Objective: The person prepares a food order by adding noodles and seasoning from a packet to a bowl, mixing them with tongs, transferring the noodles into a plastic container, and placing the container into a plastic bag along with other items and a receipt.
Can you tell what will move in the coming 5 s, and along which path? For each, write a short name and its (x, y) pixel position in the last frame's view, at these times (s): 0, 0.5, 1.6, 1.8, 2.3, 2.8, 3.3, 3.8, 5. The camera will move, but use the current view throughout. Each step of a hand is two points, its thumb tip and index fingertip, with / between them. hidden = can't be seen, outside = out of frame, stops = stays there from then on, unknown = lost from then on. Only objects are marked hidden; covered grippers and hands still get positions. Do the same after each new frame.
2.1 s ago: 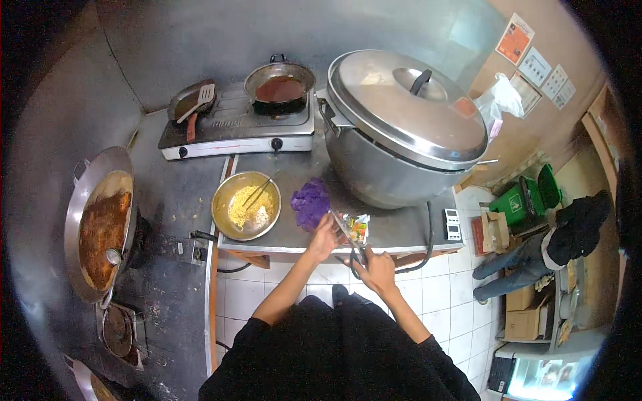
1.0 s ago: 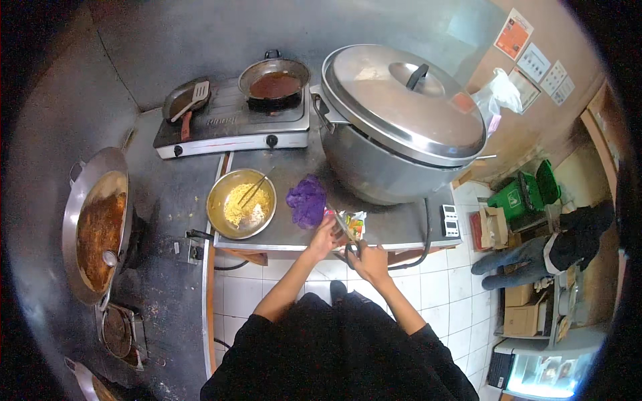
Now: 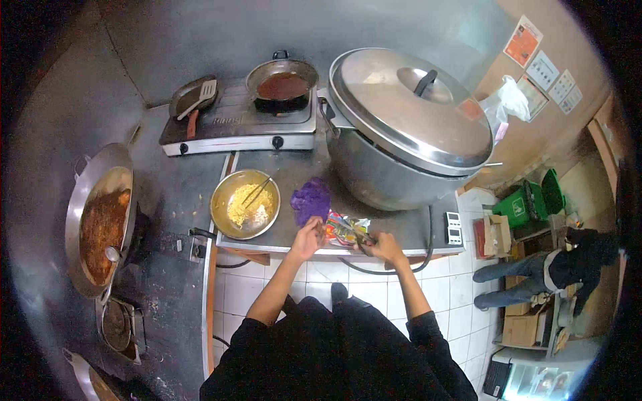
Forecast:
black-handled scissors: (357, 237) (369, 247) (383, 232) stops
small seasoning sachet: (321, 230) (303, 235) (256, 219) (263, 216) (256, 216) (258, 216) (255, 218) (254, 219) (331, 229)
left hand: (314, 220)/(319, 220) (294, 226)/(298, 226) (250, 225)/(256, 226) (258, 226)/(261, 230) (258, 223)/(261, 228) (258, 226)/(259, 230) (258, 226)/(264, 232) (261, 226)/(255, 225) (334, 239)/(333, 238)
right hand: (363, 247)/(373, 243) (369, 254)/(371, 254) (258, 225)/(259, 222) (271, 220)/(275, 223) (258, 225)/(255, 215) (260, 216)/(265, 217) (262, 223)/(261, 221) (256, 219)/(260, 226) (338, 239)/(338, 228)

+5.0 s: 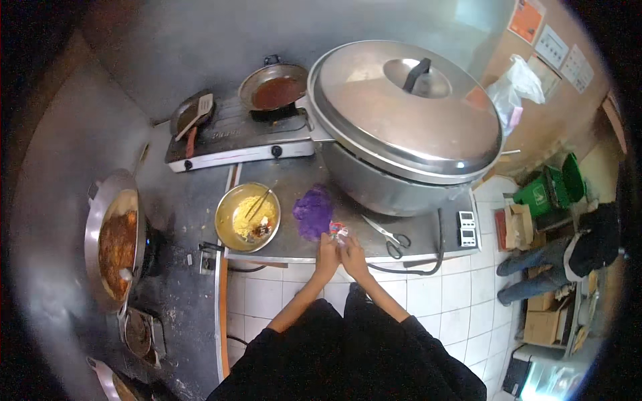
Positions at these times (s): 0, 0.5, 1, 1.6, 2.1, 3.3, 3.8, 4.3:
steel mixing bowl with noodles: (248, 218) (248, 218) (252, 250) (474, 254) (494, 210) (568, 242) (572, 260) (547, 266)
metal tongs: (258, 205) (258, 205) (268, 235) (492, 255) (504, 221) (572, 256) (574, 274) (546, 278)
colorful noodle wrapper: (339, 232) (339, 228) (451, 276) (516, 267) (522, 231) hidden hidden hidden
left hand: (339, 246)/(338, 244) (268, 243)/(267, 244) (252, 279)/(252, 267) (460, 287)/(449, 270) (495, 220)/(483, 213) (552, 232)/(550, 229) (560, 246)/(557, 249) (533, 264)/(534, 257)
right hand: (342, 247)/(342, 235) (345, 245)/(343, 237) (438, 291)/(441, 286) (509, 278)/(512, 270) (515, 240)/(522, 234) (580, 246)/(579, 229) (606, 224)/(604, 209) (556, 295)/(551, 295)

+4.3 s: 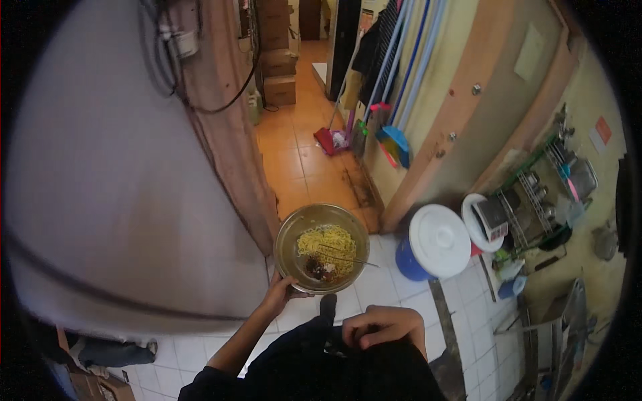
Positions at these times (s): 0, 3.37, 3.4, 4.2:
steel mixing bowl with noodles: (322, 249) (106, 146) (107, 144) (131, 114)
metal tongs: (343, 257) (107, 144) (109, 142) (129, 112)
left hand: (309, 274)/(301, 256) (102, 155)/(100, 154) (103, 153)/(102, 151) (126, 120)/(128, 119)
right hand: (381, 338)/(374, 333) (109, 147)/(110, 146) (111, 143)/(112, 142) (130, 115)/(131, 116)

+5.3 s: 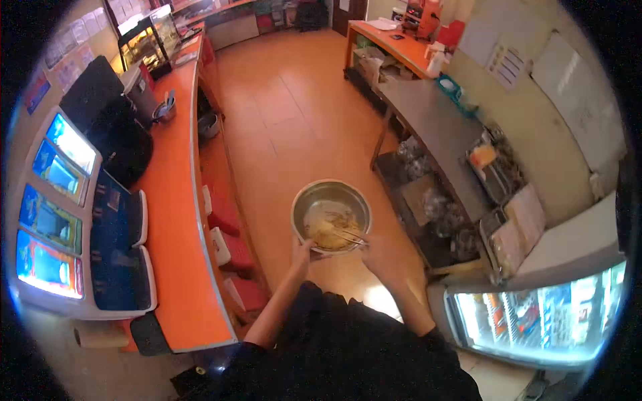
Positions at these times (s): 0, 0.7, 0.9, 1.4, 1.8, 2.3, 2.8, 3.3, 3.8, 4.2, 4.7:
steel mixing bowl with noodles: (331, 217) (321, 92) (329, 79) (340, 58) (351, 48) (369, 42) (387, 41) (377, 35) (331, 28) (266, 28) (210, 42)
metal tongs: (349, 236) (343, 85) (342, 76) (346, 57) (358, 44) (366, 39) (387, 48) (384, 40) (342, 28) (277, 25) (216, 39)
white and yellow paper food box: (434, 52) (434, 52) (434, 52) (434, 52) (434, 52) (434, 52) (434, 52) (445, 63) (405, 33) (321, 18) (234, 19)
left hand: (314, 242)/(305, 226) (304, 106)/(299, 103) (315, 86)/(311, 85) (328, 63)/(326, 63) (338, 51)/(336, 51) (355, 42)/(355, 41) (374, 40)/(373, 40) (368, 34)/(365, 35) (328, 32)/(322, 34) (271, 32)/(261, 35) (219, 42)/(210, 47)
right hand: (369, 247)/(367, 238) (356, 89)/(354, 85) (350, 80)/(351, 81) (350, 57)/(354, 61) (362, 46)/(365, 48) (369, 40)/(371, 43) (400, 42)/(402, 46) (446, 69)/(450, 71) (405, 38)/(410, 35) (327, 17)/(326, 18) (239, 23)/(238, 24)

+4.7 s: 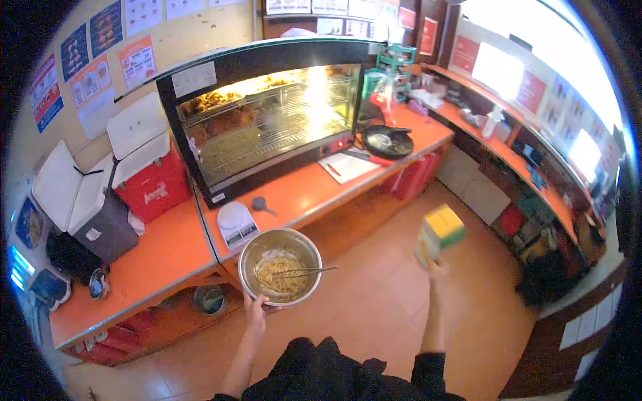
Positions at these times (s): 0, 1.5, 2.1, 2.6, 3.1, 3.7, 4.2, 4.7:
steel mixing bowl with noodles: (280, 267) (398, 116) (405, 115) stops
metal tongs: (303, 272) (410, 121) (417, 119) (411, 117) (417, 119) (420, 121) (417, 115) (416, 114)
white and yellow paper food box: (439, 236) (414, 118) (425, 105) stops
left hand: (265, 301)/(253, 283) (398, 125)/(386, 120) (410, 125)/(397, 120) stops
right hand: (429, 261)/(430, 255) (414, 120)/(413, 120) (423, 119)/(421, 119) (420, 121)/(420, 122) (423, 119)/(421, 119) (426, 120)/(426, 119) (418, 112)/(417, 111) (420, 114)/(420, 113)

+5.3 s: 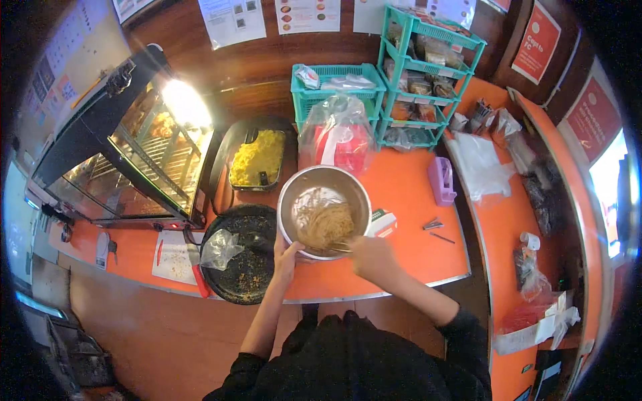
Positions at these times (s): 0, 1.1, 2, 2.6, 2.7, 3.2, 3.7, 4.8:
steel mixing bowl with noodles: (324, 213) (321, 199) (324, 210) (340, 218) (340, 216) (327, 205) (329, 197) (352, 207)
metal tongs: (341, 247) (373, 219) (361, 227) (346, 198) (328, 211) (365, 215) (356, 227) (360, 231)
left hand: (301, 246)/(287, 217) (302, 235)/(286, 212) (308, 247)/(288, 221) (321, 249)/(304, 220) (318, 249)/(304, 220) (301, 236)/(287, 207) (307, 232)/(293, 206) (323, 230)/(315, 203)
right hand: (351, 255)/(354, 253) (400, 233)/(393, 216) (378, 237)/(376, 231) (361, 203)/(363, 202) (333, 218)/(335, 219) (379, 212)/(384, 212) (366, 233)/(363, 223) (365, 248)/(369, 240)

